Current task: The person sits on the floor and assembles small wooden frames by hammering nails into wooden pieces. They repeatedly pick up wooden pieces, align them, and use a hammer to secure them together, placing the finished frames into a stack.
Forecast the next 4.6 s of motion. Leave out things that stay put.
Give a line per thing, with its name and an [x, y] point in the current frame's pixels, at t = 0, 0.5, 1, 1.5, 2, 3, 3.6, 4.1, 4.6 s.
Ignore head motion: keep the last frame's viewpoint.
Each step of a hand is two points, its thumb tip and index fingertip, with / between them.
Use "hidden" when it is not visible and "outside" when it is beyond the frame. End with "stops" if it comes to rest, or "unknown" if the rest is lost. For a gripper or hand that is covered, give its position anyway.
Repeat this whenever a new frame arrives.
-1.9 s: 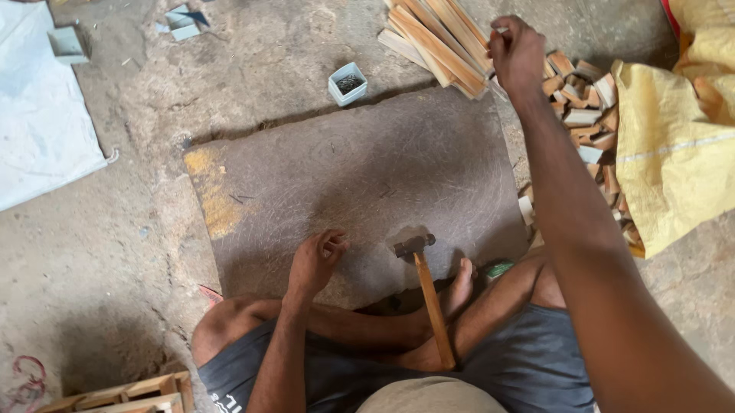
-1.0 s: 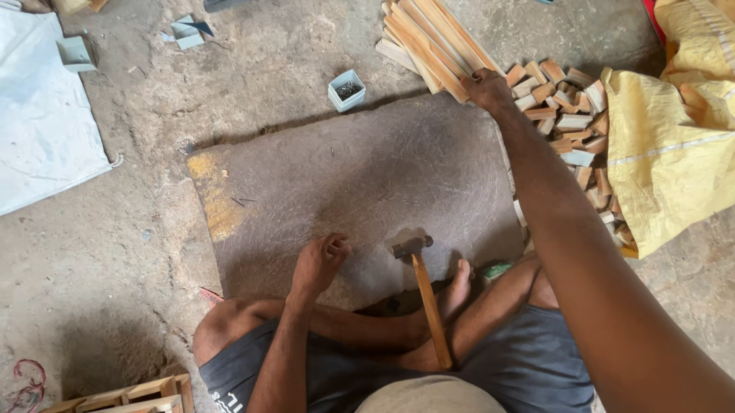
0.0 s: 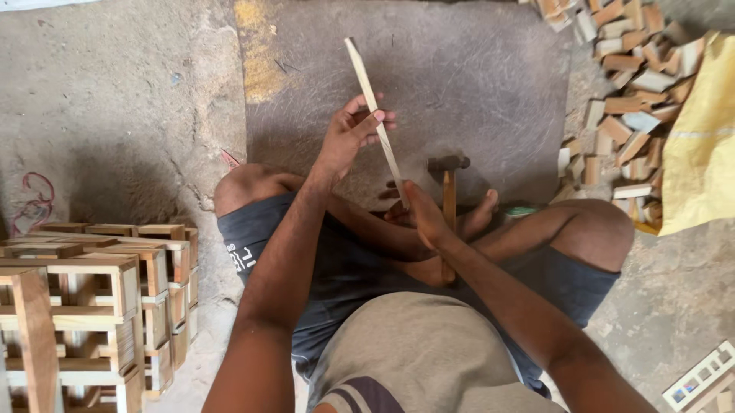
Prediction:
hammer with wooden handle: [449, 209] [449, 209] [449, 209] [449, 209] [449, 209] [449, 209] [458, 196] [457, 158] [433, 224]
pale wooden slat with dark knot: [377, 120] [348, 122] [356, 126] [347, 118] [341, 112] [335, 133] [328, 131] [319, 132] [331, 122]
small pale wooden block: hidden hidden [651, 87] [526, 92] [418, 128] [404, 140] [415, 146] [405, 146] [265, 74]
left hand: [379, 116]/[383, 101] [321, 60]/[353, 66] [331, 62]/[362, 71] [326, 58]/[349, 55] [385, 97]/[379, 62] [405, 142]/[408, 116] [404, 145]/[403, 120] [398, 144]/[393, 120] [264, 81]/[254, 96]
right hand: [412, 186]/[390, 192] [541, 150]/[541, 146] [619, 93]/[641, 86] [541, 101]/[556, 70] [410, 141]/[414, 117] [396, 143]/[402, 125] [450, 220]/[456, 222] [459, 195]/[468, 188] [532, 167]/[529, 168]

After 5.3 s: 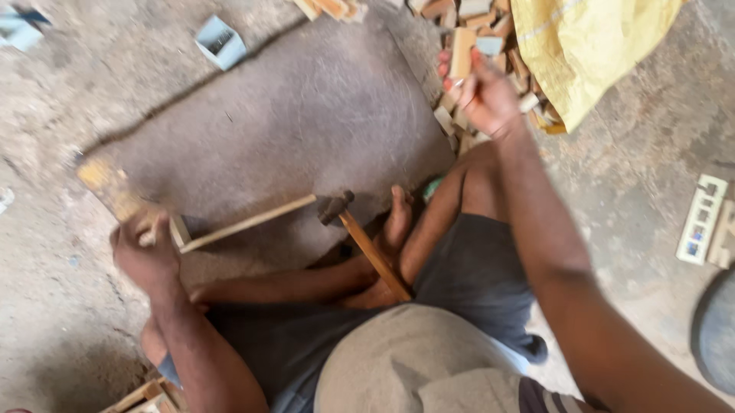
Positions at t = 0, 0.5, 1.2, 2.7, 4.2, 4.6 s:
hammer with wooden handle: [365, 244] [365, 244] [365, 244] [356, 244] [347, 248] [347, 248]
pale wooden slat with dark knot: [249, 223] [198, 227] [181, 251] [224, 230] [215, 239] [237, 214]
small pale wooden block: [180, 231] [174, 272] hidden [194, 273] [192, 278] [304, 186]
small orange-brown wooden block: [462, 53] [346, 160] [292, 209] hidden [290, 204] [161, 258]
left hand: [172, 216]/[150, 214] [203, 211]/[190, 191] [210, 199]/[184, 176] [285, 207]/[271, 189] [284, 210]/[265, 191] [182, 250]/[161, 243]
right hand: [471, 58]/[457, 53] [358, 159]/[353, 132] [297, 211]/[277, 197] [350, 248]/[351, 242] outside [345, 23]/outside

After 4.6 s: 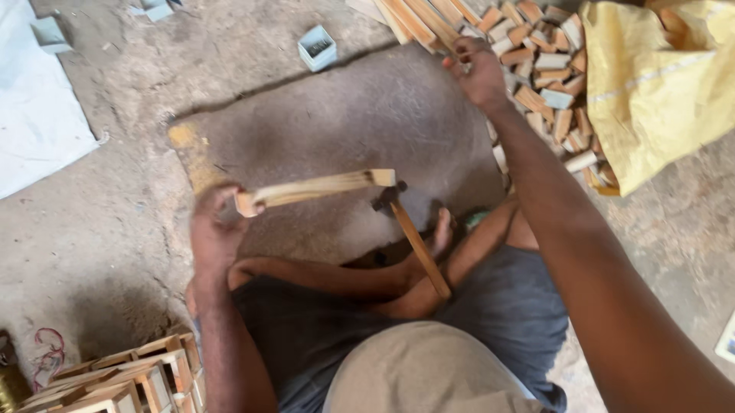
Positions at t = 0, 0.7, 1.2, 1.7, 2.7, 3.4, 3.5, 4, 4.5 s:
hammer with wooden handle: [413, 239] [413, 239] [406, 245] [390, 242] [413, 201] [419, 235] [414, 226] [412, 223] [405, 214]
pale wooden slat with dark knot: [316, 187] [311, 209] [311, 209] [287, 223] [285, 219] [298, 201] [283, 183] [276, 215] hidden
small pale wooden block: [384, 178] [371, 186] [371, 186] hidden hidden hidden hidden hidden hidden
small orange-brown wooden block: [245, 204] [249, 228] [249, 228] [237, 240] [235, 233] [317, 245] [349, 205] [356, 191] hidden
orange-streaked wooden slat: [431, 21] [430, 73] [328, 175] [289, 211] [292, 206] [279, 204] [272, 191] [287, 202] [298, 200]
left hand: [262, 204]/[248, 192] [222, 199]/[214, 187] [323, 131]/[317, 103] [361, 197]/[342, 178] [359, 191]/[354, 169] [247, 166]/[258, 150] [200, 181]/[215, 162] [357, 204]/[345, 177] [361, 197]/[357, 177]
right hand: [450, 55]/[458, 38] [457, 125]/[445, 130] [416, 260]/[411, 246] [390, 260]/[398, 236] [419, 242]/[424, 231] [418, 257]/[429, 232] [416, 256]/[426, 246] [410, 243]/[417, 244] [404, 239]/[407, 240]

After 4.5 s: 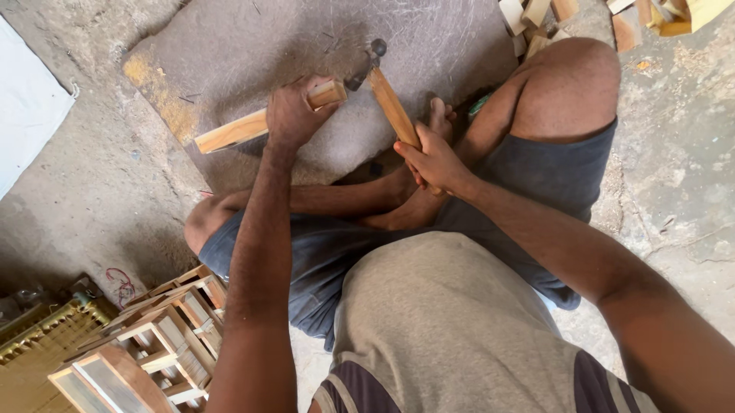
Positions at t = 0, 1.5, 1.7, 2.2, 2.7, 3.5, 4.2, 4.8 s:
hammer with wooden handle: [394, 112] [395, 181] stops
pale wooden slat with dark knot: hidden [291, 161] [332, 190] [133, 403] outside stops
small pale wooden block: hidden hidden [346, 305] outside outside stops
small orange-brown wooden block: hidden [208, 214] [203, 148] [129, 307] [80, 411] stops
orange-streaked wooden slat: [269, 119] [267, 147] [294, 203] outside outside stops
left hand: [338, 102]/[329, 77] [321, 103]/[320, 76] [248, 145]/[238, 96] [164, 372]/[83, 391] [186, 395]/outside [201, 226]/[188, 224] [308, 165]/[298, 140] [296, 155]/[288, 139]
right hand: [393, 143]/[400, 144] [392, 168]/[396, 116] [357, 223]/[344, 183] [345, 243]/[337, 216] [358, 208]/[354, 187] [358, 240]/[373, 233] [370, 87]/[367, 76] outside

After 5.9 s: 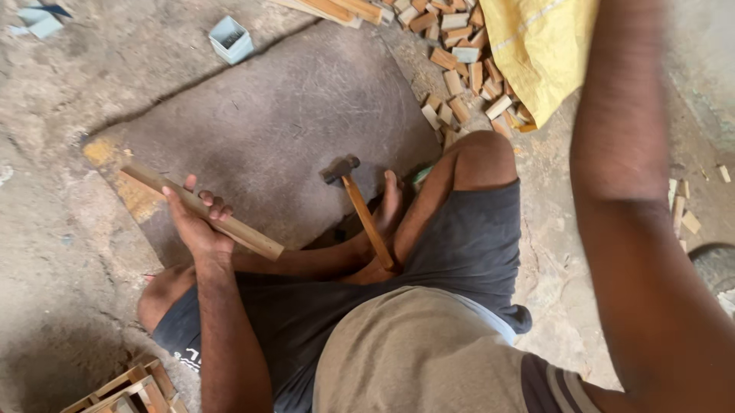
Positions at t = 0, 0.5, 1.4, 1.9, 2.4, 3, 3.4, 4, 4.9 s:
hammer with wooden handle: [362, 212] [362, 212] [362, 212] [362, 212] [362, 212] [355, 217] [422, 237] [366, 225] [366, 225]
tan wooden slat: [203, 211] [205, 209] [208, 228] [204, 219] [217, 224] [220, 221] [222, 225] [219, 189] [253, 213]
small cream wooden block: hidden [425, 68] [311, 203] [288, 188] [289, 192] [297, 191] [299, 198] [126, 161] [192, 214]
left hand: [163, 192]/[194, 181] [164, 192]/[196, 180] [144, 219]/[163, 189] [258, 188]/[238, 166] [283, 202]/[270, 177] [282, 201]/[269, 182] [284, 201]/[270, 182] [132, 188]/[121, 186] [296, 197]/[288, 186]
right hand: [486, 13]/outside [432, 75]/[433, 61] [305, 211]/[302, 177] [294, 198]/[281, 178] [286, 201]/[278, 182] [343, 218]/[354, 209] [356, 226]/[356, 216] [386, 206]/[380, 187] [398, 112]/[400, 100]

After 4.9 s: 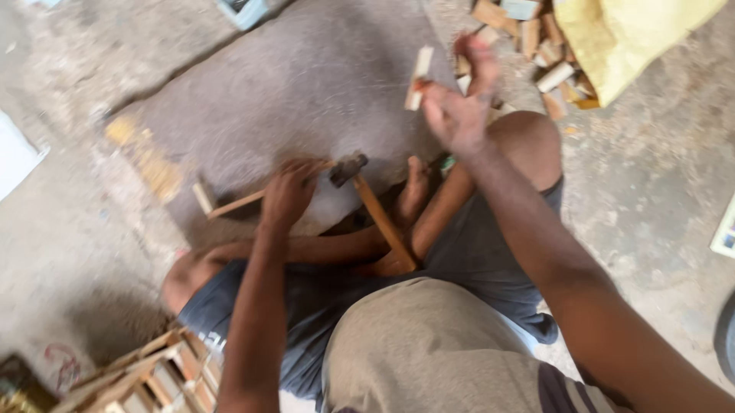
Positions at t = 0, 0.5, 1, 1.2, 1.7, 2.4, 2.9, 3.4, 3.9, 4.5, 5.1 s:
hammer with wooden handle: [374, 210] [374, 210] [374, 210] [374, 210] [365, 187] [369, 196] [368, 218] [368, 218] [368, 218] [369, 211] [372, 205]
tan wooden slat: [266, 192] [230, 186] [250, 190] [252, 185] [248, 188] [243, 188] [278, 178] [283, 181] [283, 181] [250, 193] [248, 193]
small cream wooden block: [203, 197] [208, 213] [213, 230] [224, 216] [224, 222] [220, 225] [329, 138] [334, 149] [334, 149] hidden hidden
small light wooden block: [419, 78] [318, 160] [321, 163] [321, 159] [322, 162] [315, 167] [213, 205] [222, 210] [222, 210] [201, 214] [201, 215]
orange wooden slat: hidden hidden hidden hidden hidden hidden hidden outside [299, 173] [257, 175] [260, 174]
left hand: [311, 174]/[304, 162] [303, 158]/[287, 134] [313, 170]/[303, 147] [314, 166]/[302, 149] [317, 169]/[305, 145] [317, 171]/[305, 147] [230, 209]/[215, 192] [225, 192]/[198, 169] [244, 132]/[245, 109] [328, 156]/[312, 130] [326, 153]/[316, 130]
right hand: [420, 85]/[420, 73] [314, 170]/[307, 145] [316, 171]/[310, 152] [314, 176]/[311, 149] [375, 210]/[384, 200] [390, 216]/[399, 205] [381, 37]/[393, 14] outside/[389, 11] [374, 216]/[360, 229] [361, 217]/[365, 198] [370, 223]/[380, 210]

